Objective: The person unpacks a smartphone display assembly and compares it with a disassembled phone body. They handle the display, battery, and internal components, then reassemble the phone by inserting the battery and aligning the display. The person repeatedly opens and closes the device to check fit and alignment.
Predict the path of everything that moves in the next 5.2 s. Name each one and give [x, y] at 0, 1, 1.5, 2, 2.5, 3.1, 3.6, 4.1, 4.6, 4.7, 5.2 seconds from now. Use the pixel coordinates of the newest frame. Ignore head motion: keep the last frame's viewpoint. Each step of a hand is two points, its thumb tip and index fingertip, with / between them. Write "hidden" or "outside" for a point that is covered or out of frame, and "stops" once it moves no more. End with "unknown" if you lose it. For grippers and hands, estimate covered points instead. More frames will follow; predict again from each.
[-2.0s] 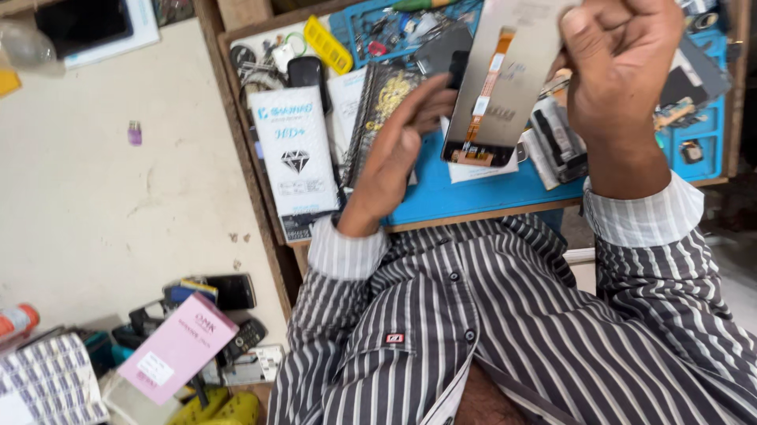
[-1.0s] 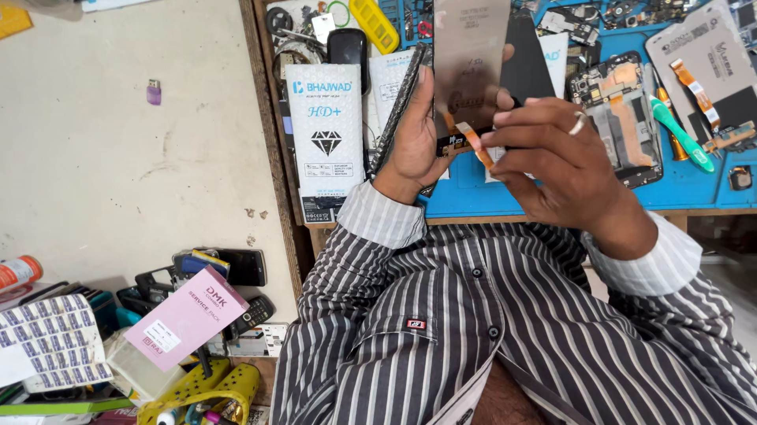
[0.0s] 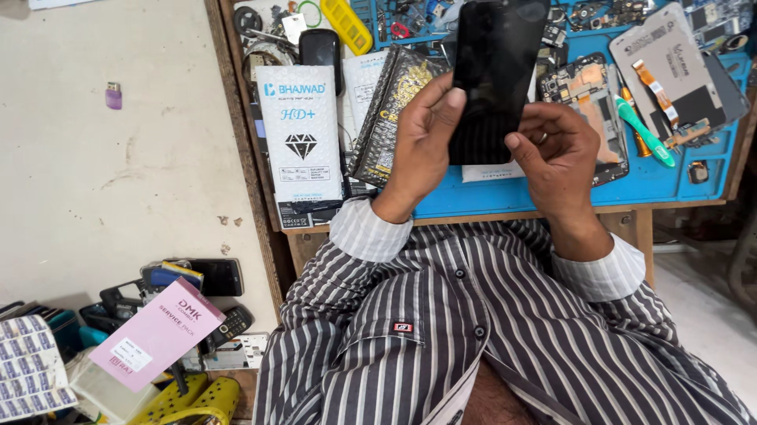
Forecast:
phone display assembly with orange flex cable: [497, 80] [418, 100] [437, 97] [491, 108] [512, 121] [518, 119] [523, 120] [500, 103] [460, 94] hidden hidden
disassembled phone body: [591, 109] [628, 122] [585, 92] [596, 89] [616, 86] [614, 87] [609, 93] [551, 101] [501, 98] [484, 95] [465, 92]
left hand: [459, 94]/[476, 71] [419, 97]/[443, 57] [444, 95]/[459, 50] [507, 122]/[498, 71] [529, 148]/[521, 89] [544, 141]/[526, 83] [546, 150]/[524, 86] [512, 123]/[505, 55] [439, 90]/[508, 40] [427, 83]/[493, 34] [425, 79]/[494, 56]
right hand: [509, 134]/[524, 110] [596, 169]/[636, 123] [593, 162]/[553, 96] [606, 148]/[572, 85] [616, 144]/[590, 76] [599, 147]/[591, 83] [577, 155]/[580, 84] [507, 179]/[563, 83] [473, 180]/[525, 89] [473, 195]/[512, 114] [490, 162]/[489, 158]

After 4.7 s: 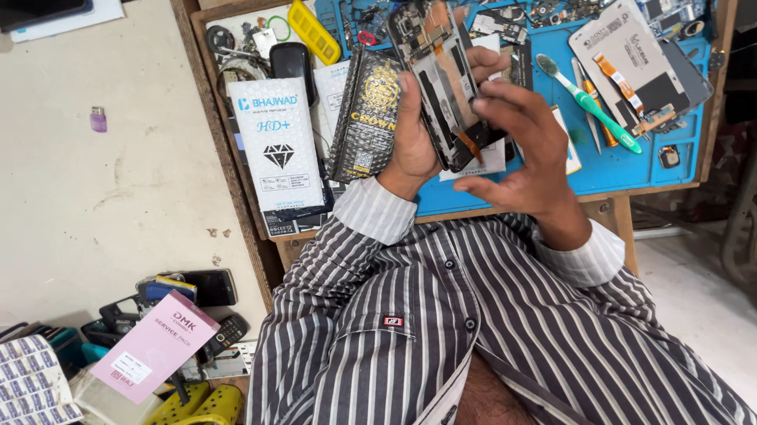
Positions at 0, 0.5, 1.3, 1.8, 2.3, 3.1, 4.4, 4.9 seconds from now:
left hand: [397, 81]/[459, 30] [395, 77]/[461, 51] [439, 115]/[459, 50] [428, 100]/[466, 57] [393, 107]/[475, 60] [420, 110]/[471, 63] [430, 112]/[468, 62] [428, 112]/[467, 58]
right hand: [451, 188]/[482, 105] [467, 154]/[464, 151] [474, 90]/[474, 90] [437, 197]/[470, 106] [463, 131]/[495, 106] [446, 102]/[455, 82] [451, 101]/[455, 81] [452, 101]/[454, 83]

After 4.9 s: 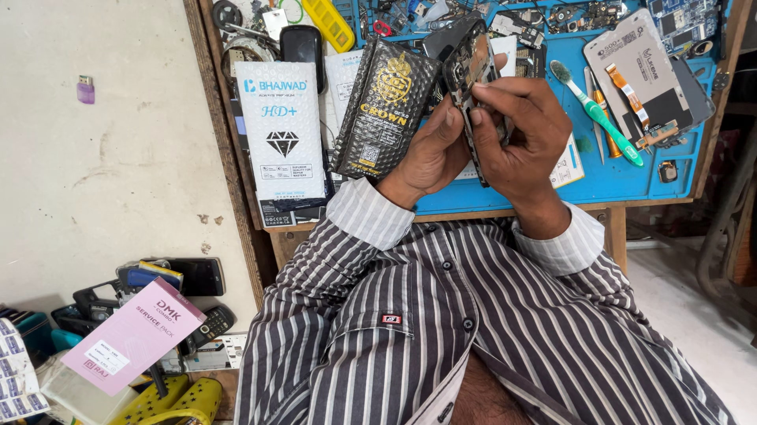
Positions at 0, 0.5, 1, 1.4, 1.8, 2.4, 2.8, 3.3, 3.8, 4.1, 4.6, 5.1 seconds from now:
disassembled phone body: [473, 90] [477, 91] [477, 90] [478, 91] [477, 91] [482, 95] [473, 101] [478, 130] [486, 139] [483, 138] [456, 102] [445, 100]
left hand: [449, 111]/[487, 60] [452, 116]/[488, 58] [452, 115]/[488, 61] [454, 113]/[487, 61] [455, 116]/[488, 62] [462, 126]/[485, 64] [432, 103]/[482, 87] [430, 102]/[507, 111] [446, 107]/[516, 129] [443, 105]/[511, 125] [400, 78]/[483, 65] [464, 122]/[478, 66]
right hand: [474, 101]/[479, 83] [474, 106]/[483, 84] [477, 106]/[484, 87] [474, 106]/[485, 84] [475, 108]/[483, 88] [465, 143]/[487, 101] [450, 149]/[479, 90] [501, 95]/[516, 36] [484, 112]/[504, 67] [480, 113]/[500, 66] [461, 177]/[469, 171] [465, 173]/[466, 173]

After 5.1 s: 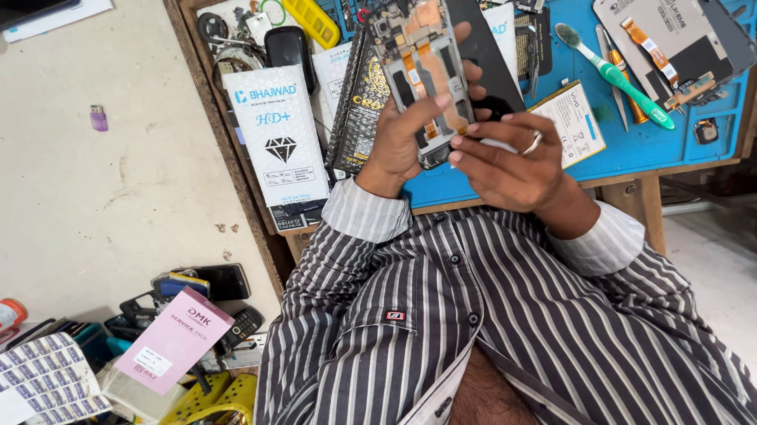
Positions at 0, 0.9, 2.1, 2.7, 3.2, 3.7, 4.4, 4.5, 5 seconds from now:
disassembled phone body: [423, 80] [456, 86] [465, 76] [454, 78] [448, 78] [443, 77] [445, 82] stops
silver phone battery: [570, 125] [570, 125] [440, 106] [432, 107] [430, 101] [425, 98] [418, 95] [416, 95] [430, 92]
left hand: [444, 101]/[457, 36] [489, 118]/[496, 80] [499, 144]/[493, 87] [492, 128]/[487, 80] [488, 112]/[485, 80] [476, 95]/[478, 72] [457, 80]/[468, 58] [459, 85]/[471, 57] [479, 93]/[482, 66]
right hand: [456, 154]/[455, 155] [552, 149]/[618, 96] [489, 131]/[489, 91] [485, 140]/[489, 106] [494, 117]/[503, 111] [494, 133]/[495, 106] [494, 140]/[495, 103] [494, 139]/[494, 102] [503, 112]/[510, 96]

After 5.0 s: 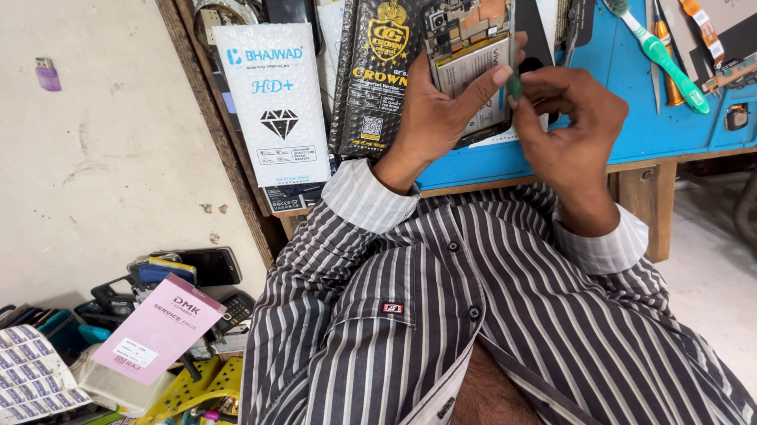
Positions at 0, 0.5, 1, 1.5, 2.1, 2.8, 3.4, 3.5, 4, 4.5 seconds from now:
disassembled phone body: [471, 59] [474, 63] [471, 64] [463, 61] [463, 60] [469, 65] [470, 71] [470, 74] [467, 64] [469, 62]
left hand: [502, 76]/[507, 44] [485, 76]/[510, 37] [482, 79]/[500, 38] [484, 78]/[497, 41] [486, 80]/[500, 34] [488, 88]/[482, 32] [485, 100]/[477, 15] [485, 99]/[470, 15] [484, 93]/outside [481, 92]/outside
right hand: [521, 98]/[533, 80] [531, 108]/[551, 76] [495, 103]/[523, 66] [475, 134]/[480, 117] [497, 80]/[502, 54] [511, 65]/[492, 32] [504, 74]/[493, 34] [505, 74]/[492, 34] [509, 70]/[493, 39] [494, 79]/[474, 54]

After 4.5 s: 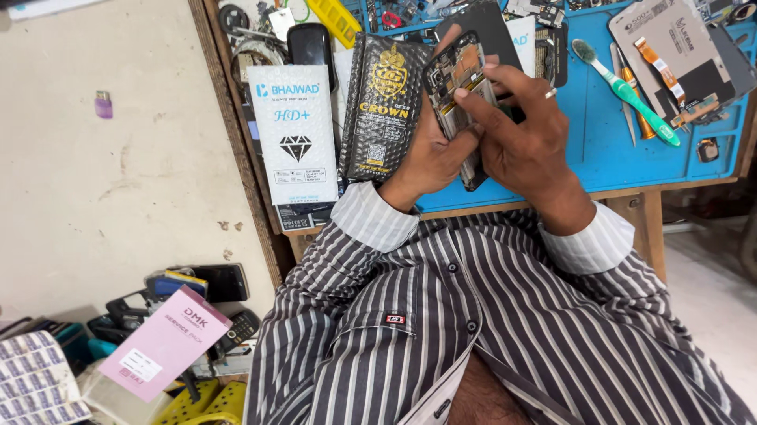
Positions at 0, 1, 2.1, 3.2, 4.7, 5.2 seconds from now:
phone display assembly with orange flex cable: hidden hidden [440, 117] [442, 83] [437, 88] [439, 89]
disassembled phone body: [461, 100] [463, 102] [448, 119] [449, 82] stops
left hand: [474, 127]/[449, 46] [469, 107]/[411, 24] [446, 97]/[417, 63] [449, 72]/[413, 35] [436, 50]/[410, 22] [438, 51]/[412, 22]
right hand: [483, 114]/[464, 93] [475, 167]/[473, 103] [474, 120]/[469, 113] [474, 96]/[471, 91] [466, 81]/[460, 76] [466, 80]/[462, 76]

